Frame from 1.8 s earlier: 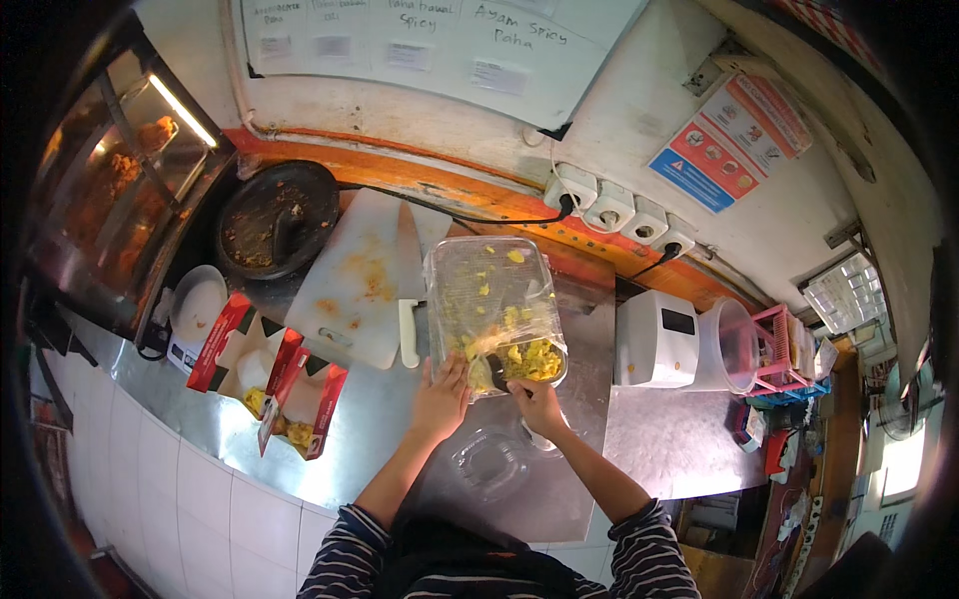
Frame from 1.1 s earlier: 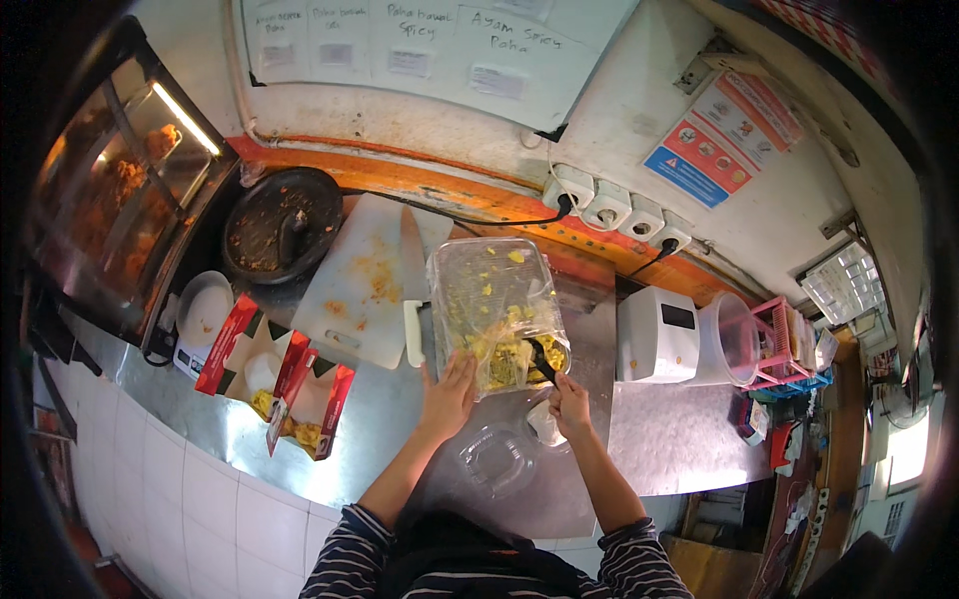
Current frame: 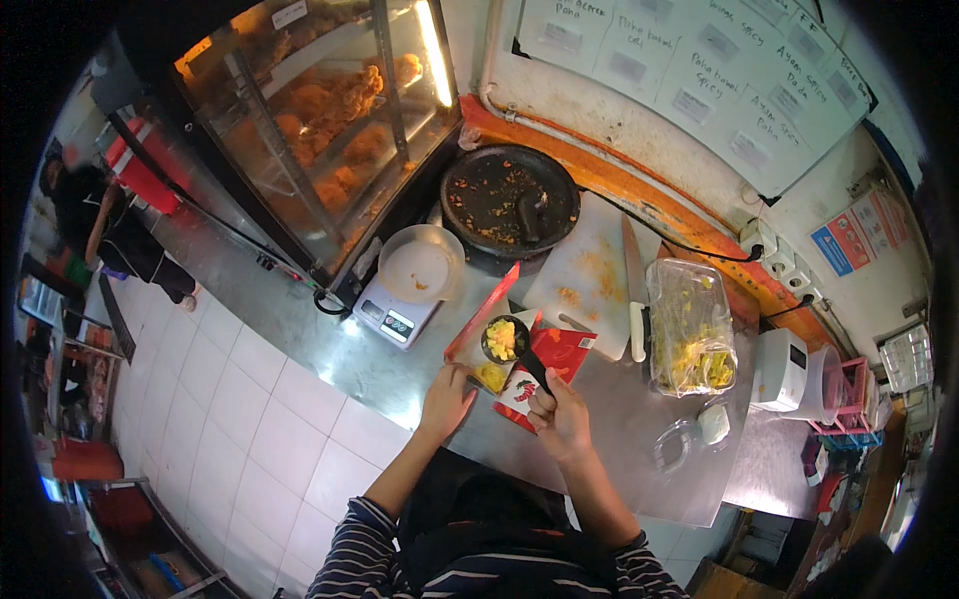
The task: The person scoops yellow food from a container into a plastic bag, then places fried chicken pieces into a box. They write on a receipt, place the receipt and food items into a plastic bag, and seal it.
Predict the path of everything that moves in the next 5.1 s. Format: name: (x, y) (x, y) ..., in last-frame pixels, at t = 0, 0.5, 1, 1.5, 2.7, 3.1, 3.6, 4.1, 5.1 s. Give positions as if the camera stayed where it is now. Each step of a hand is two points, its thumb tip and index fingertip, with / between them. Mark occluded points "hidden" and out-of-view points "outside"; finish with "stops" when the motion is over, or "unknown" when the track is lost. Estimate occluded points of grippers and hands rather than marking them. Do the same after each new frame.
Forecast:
nearly empty metal tray of scrambled egg: (691, 326) (691, 326) (691, 326) (687, 327) (634, 400) (296, 557) (235, 471) (250, 342) (237, 333)
black plastic scoop: (515, 346) (498, 373) (533, 362) (715, 415) (735, 425) (605, 426) (418, 448) (320, 389) hidden
left hand: (475, 394)/(469, 372) (473, 391)/(465, 383) (477, 392)/(466, 380) (657, 376)/(639, 367) (534, 441)/(528, 423) outside/(283, 592) (250, 524)/(256, 520) (266, 385)/(266, 386) (293, 388)/(291, 393)
right hand: (553, 369)/(552, 387) (514, 406)/(510, 391) (553, 389)/(543, 385) (705, 438)/(707, 429) (728, 453)/(725, 444) (612, 457)/(612, 442) (440, 472)/(436, 463) (312, 393)/(312, 392) (276, 387)/(276, 385)

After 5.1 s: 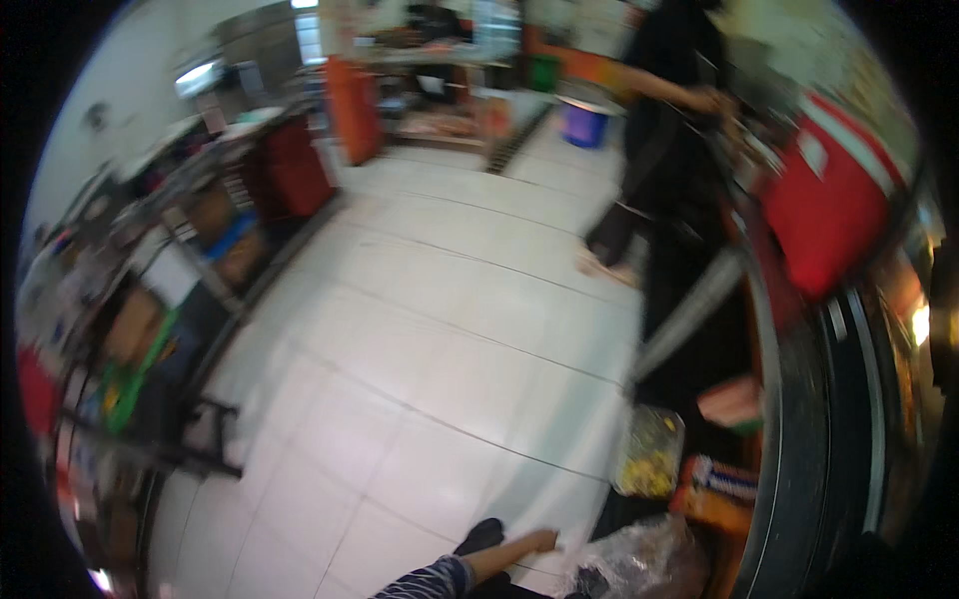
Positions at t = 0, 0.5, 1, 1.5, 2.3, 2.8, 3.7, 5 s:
left hand: (565, 554)/(555, 536) outside outside (132, 590)/(136, 590) unknown
right hand: (566, 551)/(569, 546) (250, 556)/(255, 547) (157, 503)/(162, 500) (76, 485)/(77, 485) unknown

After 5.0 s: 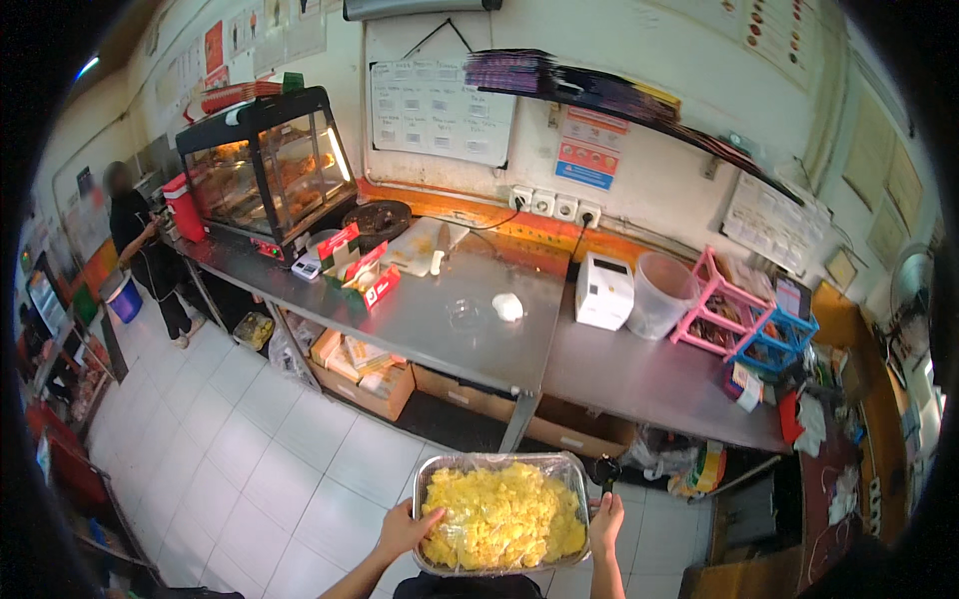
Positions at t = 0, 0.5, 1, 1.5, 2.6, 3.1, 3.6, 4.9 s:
black plastic scoop: (605, 475) (552, 271) (535, 249) (570, 265) (563, 271) (563, 271) (563, 270) (535, 292)
full metal tray of scrambled egg: (502, 514) (507, 299) (521, 279) (524, 259) (524, 266) stops
left hand: (443, 512)/(429, 511) (469, 300)/(467, 311) (515, 290)/(513, 299) (535, 286)/(535, 296) (530, 293)/(537, 282) (540, 293)/(535, 291) (530, 296)/(529, 293) (525, 288)/(526, 286)
right hand: (610, 491)/(602, 502) (560, 276)/(560, 286) (537, 252)/(542, 257) (572, 269)/(568, 279) (555, 280)/(557, 284) (552, 279)/(560, 282) (551, 278)/(557, 281) (543, 305)/(540, 302)

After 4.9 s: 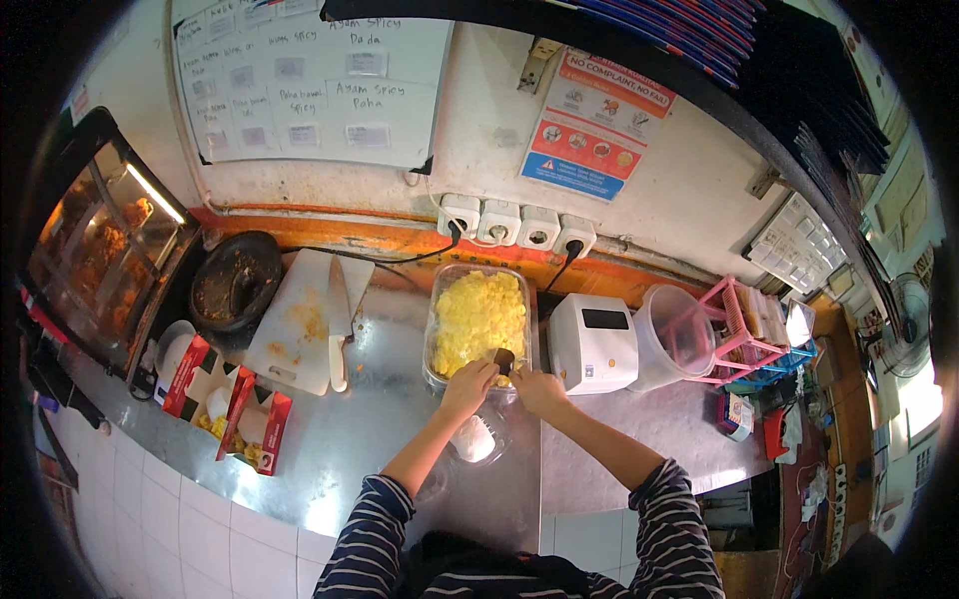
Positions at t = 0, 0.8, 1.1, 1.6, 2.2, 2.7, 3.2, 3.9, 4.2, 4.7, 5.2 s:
black plastic scoop: (506, 364) (498, 375) (531, 358) (313, 439) (260, 448) (492, 374) (508, 362) (503, 369) (504, 367) (472, 368) (199, 436)
red cardboard meal box: (207, 389) (207, 389) (207, 389) (207, 389) (207, 389) (207, 389) (207, 389) (207, 389) (207, 389) (207, 389) (228, 396)
left hand: (495, 377)/(496, 370) (478, 384)/(476, 357) (465, 406)/(462, 371) (267, 475)/(249, 454) (265, 472)/(251, 462) (325, 494)/(314, 478) (479, 391)/(475, 361) (472, 390)/(483, 350) (478, 392)/(486, 353) (244, 428)/(234, 397) (222, 446)/(216, 433)
right hand: (523, 389)/(516, 379) (511, 381)/(504, 381) (546, 372)/(545, 368) (344, 444)/(340, 440) (292, 470)/(275, 454) (498, 394)/(497, 388) (514, 383)/(517, 383) (517, 379)/(512, 379) (519, 379)/(514, 381) (497, 389)/(494, 393) (219, 462)/(221, 451)

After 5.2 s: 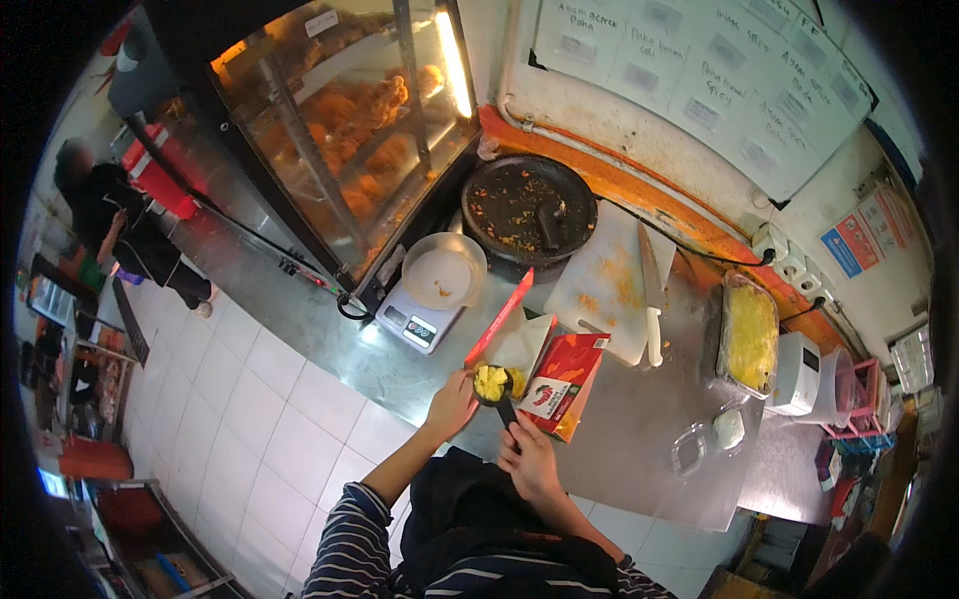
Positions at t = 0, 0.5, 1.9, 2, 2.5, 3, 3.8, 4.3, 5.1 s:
black plastic scoop: (498, 392) (503, 383) (767, 375) stops
red cardboard meal box: (506, 338) (508, 348) (579, 384) stops
left hand: (478, 394)/(476, 379) (479, 404)/(474, 395) (462, 427)/(458, 432) (461, 342)/(459, 348) (432, 456)/(444, 458) (466, 431)/(475, 428) outside/(515, 598) outside (811, 529)/(800, 535)
right hand: (518, 425)/(511, 409) (516, 425)/(513, 401) (707, 365)/(704, 385) (663, 361)/(655, 389) (495, 397)/(496, 391) (427, 424)/(429, 414) (539, 584)/(542, 580) (629, 588)/(628, 584) (856, 487)/(849, 494)

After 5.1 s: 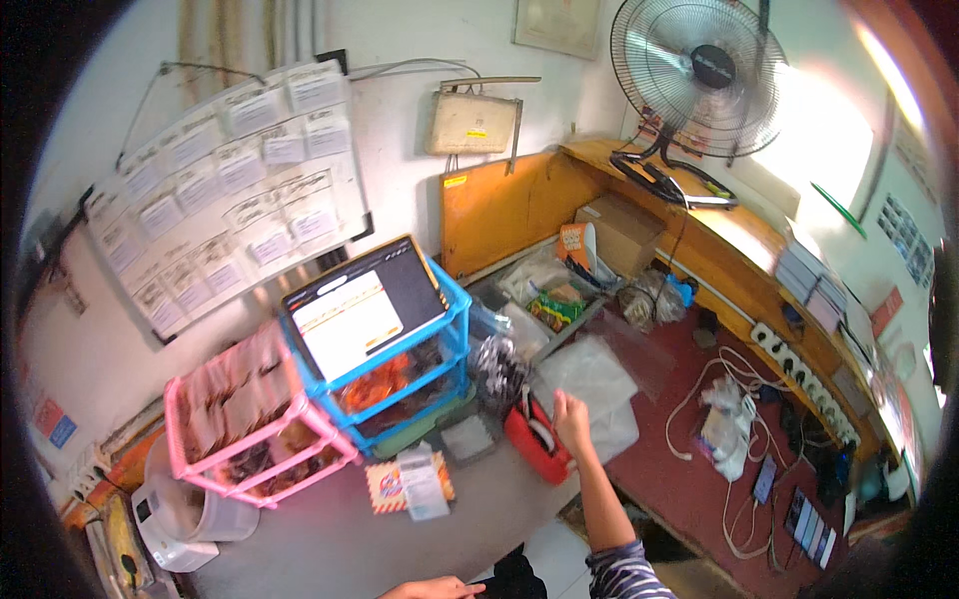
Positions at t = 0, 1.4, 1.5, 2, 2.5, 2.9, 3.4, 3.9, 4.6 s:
clear plastic bag: (592, 386) (402, 547) outside outside hidden hidden hidden hidden hidden
left hand: (476, 592)/outside (332, 589)/(368, 595) outside unknown
right hand: (550, 400)/(552, 420) (420, 520)/(401, 534) outside outside unknown

